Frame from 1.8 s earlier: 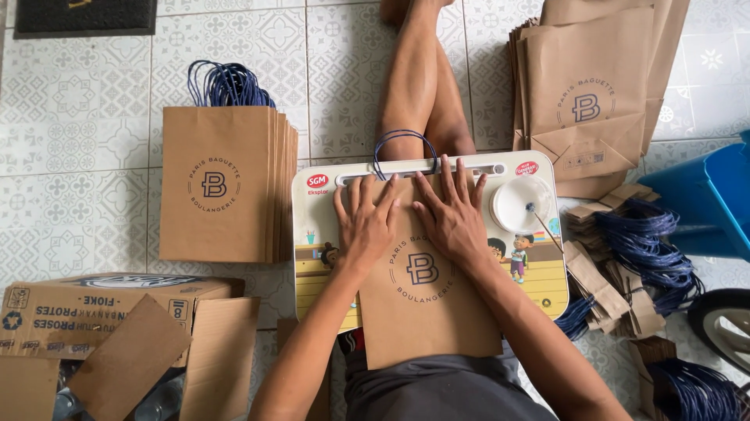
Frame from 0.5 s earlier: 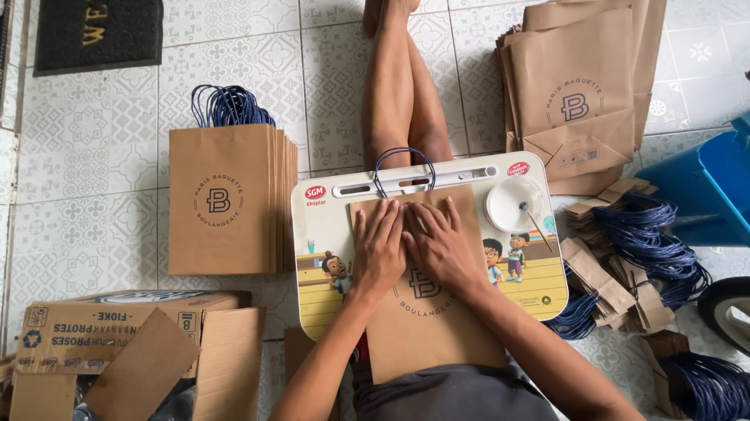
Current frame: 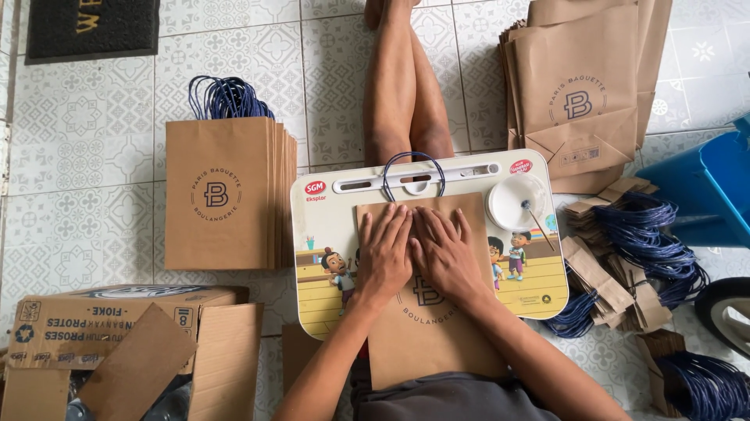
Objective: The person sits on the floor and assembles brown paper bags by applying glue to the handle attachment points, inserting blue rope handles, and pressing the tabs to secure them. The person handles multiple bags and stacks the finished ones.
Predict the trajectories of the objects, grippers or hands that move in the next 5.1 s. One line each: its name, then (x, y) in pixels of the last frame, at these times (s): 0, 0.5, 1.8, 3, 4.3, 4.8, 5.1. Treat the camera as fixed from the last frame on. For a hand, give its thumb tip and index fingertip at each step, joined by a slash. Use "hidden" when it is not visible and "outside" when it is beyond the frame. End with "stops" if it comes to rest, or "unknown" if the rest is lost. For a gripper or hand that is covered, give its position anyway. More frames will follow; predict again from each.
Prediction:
left hand: (409, 239)/(414, 212) (409, 240)/(410, 211) (408, 236)/(403, 206) (421, 236)/(441, 206) (369, 265)/(345, 232) (354, 280)/(360, 269) (332, 293)/(348, 288)
right hand: (412, 242)/(414, 215) (404, 240)/(413, 206) (411, 234)/(410, 209) (444, 224)/(443, 202) (488, 266)/(505, 233) (490, 279)/(490, 271) (509, 283)/(495, 267)

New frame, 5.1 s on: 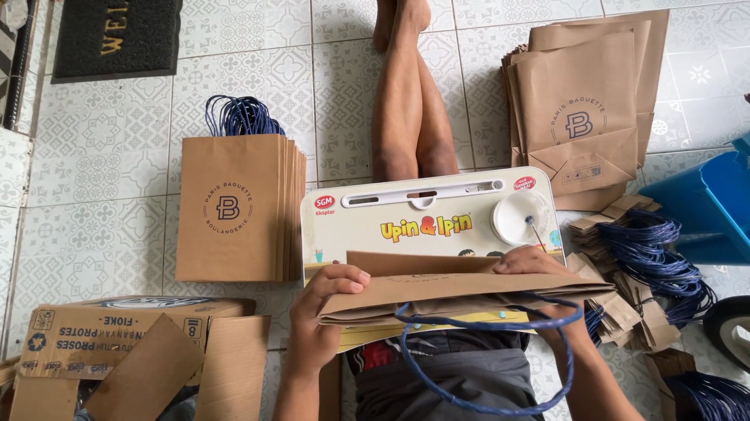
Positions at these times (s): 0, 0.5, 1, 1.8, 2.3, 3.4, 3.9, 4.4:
brown paper bag with blue handles: (451, 292) (459, 313) (466, 327) (466, 314) (454, 295) (357, 180) (206, 203) (229, 201)
left hand: (344, 298)/(360, 292) (389, 323)/(365, 294) (389, 323)/(376, 307) (371, 313)/(373, 296) (360, 319)/(366, 295) (263, 295)/(236, 266) (166, 302)/(144, 299) (224, 272)/(207, 288)
right hand: (516, 290)/(502, 276) (505, 308)/(503, 266) (524, 308)/(508, 278) (529, 289)/(507, 265) (504, 281)/(497, 260) (401, 248)/(403, 229) (258, 221)/(291, 179) (232, 160)/(228, 136)

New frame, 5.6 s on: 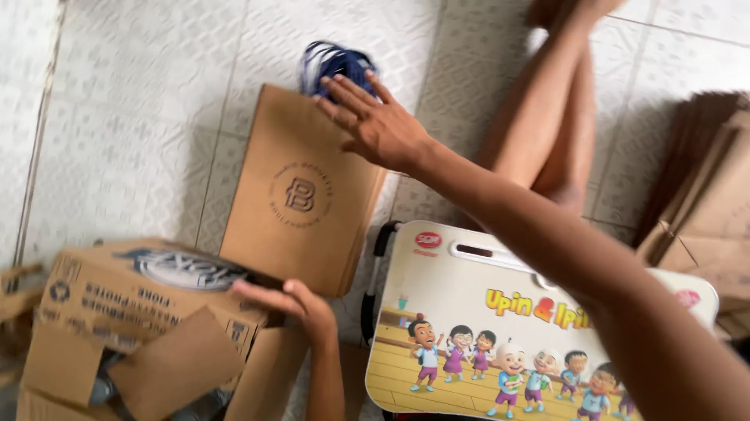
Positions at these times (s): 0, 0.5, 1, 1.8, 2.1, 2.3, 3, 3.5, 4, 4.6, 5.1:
brown paper bag without handles: (717, 222) (717, 222) outside outside outside outside (534, 321) (508, 319) (503, 317) (499, 322) (499, 322)
blue rope handle with cardboard tab: hidden hidden hidden hidden hidden hidden hidden hidden hidden outside (674, 390)
left hand: (285, 285)/(238, 289) (603, 226)/(617, 221) outside outside outside outside (513, 241)/(540, 227) (502, 291)/(508, 264) (502, 291)/(503, 265) outside outside
right hand: (339, 147)/(317, 99) outside outside/(744, 294) outside outside outside outside outside (566, 404)/(577, 390) outside (665, 404)/(695, 395)

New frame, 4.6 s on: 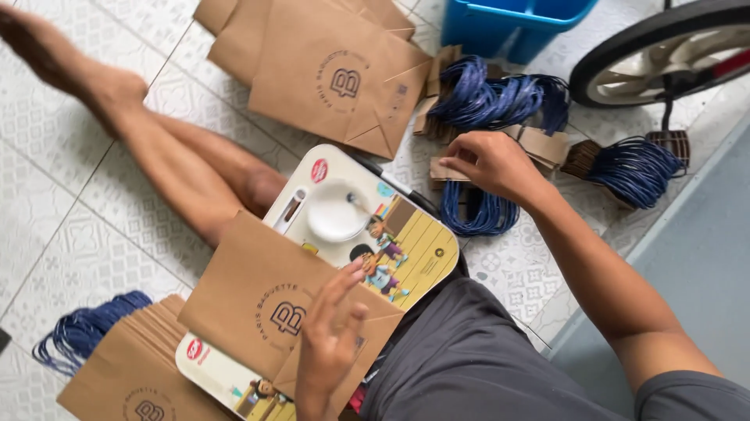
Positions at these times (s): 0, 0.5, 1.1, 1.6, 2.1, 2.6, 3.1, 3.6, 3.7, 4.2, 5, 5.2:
blue rope handle with cardboard tab: (455, 171) (458, 167) (464, 156) (324, 236) (281, 229) (273, 225) (296, 211) (291, 218) (295, 215) (285, 232) (278, 238) (274, 242)
thin glue brush: (368, 213) (368, 213) (368, 213) (368, 213) (368, 213) (355, 202) (327, 189) (323, 192) (319, 195) (329, 230) (296, 263) (298, 246)
left hand: (364, 305)/(363, 271) (362, 263)/(354, 240) (279, 282)/(284, 269) (282, 303)/(289, 250) (275, 265)/(275, 251) (266, 260)/(267, 242) (287, 247)/(290, 231) (281, 251)/(286, 233) (285, 248)/(289, 230) (271, 262)/(258, 229) (238, 263)/(255, 253) (235, 266)/(252, 258)
right hand: (441, 164)/(452, 164) (468, 179)/(468, 152) (474, 163)/(464, 146) (325, 245)/(344, 239) (354, 251)/(340, 219) (371, 207)/(366, 210) (334, 193)/(336, 192) (332, 194)/(336, 196) (330, 198)/(332, 202) (345, 235)/(342, 238) (307, 282)/(305, 279) (306, 263)/(307, 261)

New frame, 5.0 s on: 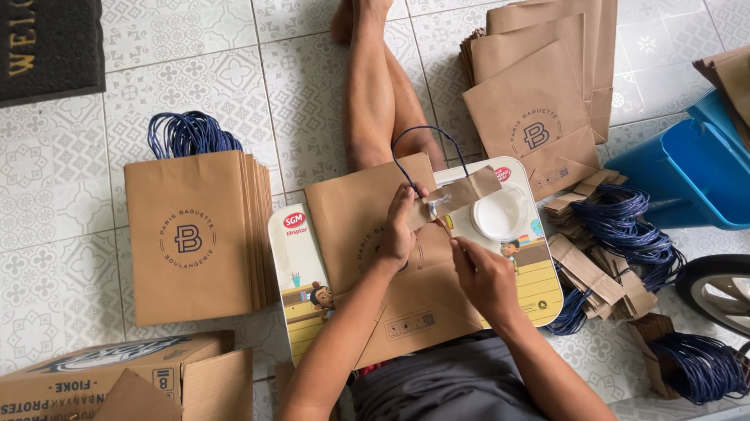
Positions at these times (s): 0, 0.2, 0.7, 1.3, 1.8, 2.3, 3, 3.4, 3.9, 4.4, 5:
blue rope handle with cardboard tab: (455, 196) (456, 196) (453, 196) (458, 199) (453, 197) (453, 196) (447, 198) (446, 201) (446, 213) stops
thin glue brush: (443, 225) (464, 214) (438, 223) (435, 223) (469, 213) (450, 220) (478, 200) (476, 207) (451, 235) (470, 222) (479, 215)
left hand: (409, 189)/(421, 193) (410, 188)/(423, 194) (409, 187)/(422, 195) (414, 186)/(424, 192) (409, 188)/(418, 196) (411, 179)/(419, 189) (411, 183)/(417, 193) (401, 186)/(416, 196) (369, 213)/(418, 209) (371, 203)/(417, 207) (375, 205)/(416, 212)
right hand: (456, 244)/(455, 241) (478, 230)/(478, 228) (446, 243)/(447, 252) (445, 244)/(436, 244) (476, 236)/(475, 238) (455, 244)/(453, 243) (488, 224)/(485, 221) (490, 229)/(489, 227) (460, 256)/(465, 264) (486, 245)/(482, 244) (489, 238)/(486, 237)

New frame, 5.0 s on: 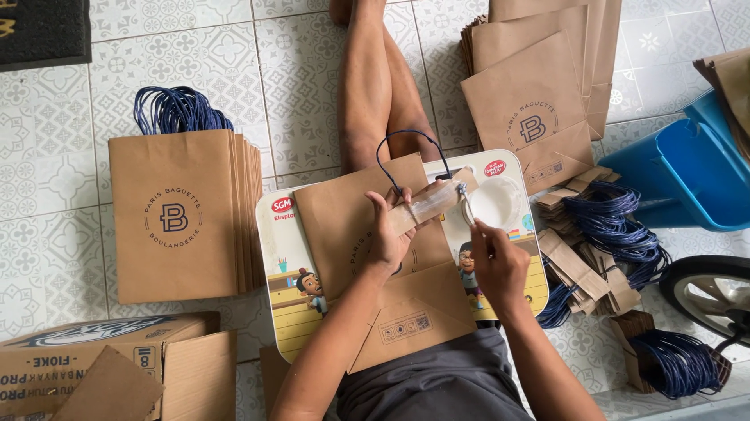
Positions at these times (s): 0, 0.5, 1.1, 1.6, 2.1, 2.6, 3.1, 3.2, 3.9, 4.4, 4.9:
thin glue brush: (469, 206) (454, 209) (409, 238) (432, 229) (443, 222) (453, 215) (475, 204) (462, 210) (455, 209) (419, 232) (460, 208)
right hand: (478, 229)/(474, 228) (463, 232)/(460, 233) (420, 260)/(415, 259) (446, 248)/(443, 254) (455, 244)/(455, 244) (460, 237)/(462, 243) (486, 226)/(485, 225) (468, 234)/(468, 234) (465, 231)/(462, 234) (430, 253)/(431, 249) (471, 228)/(471, 225)

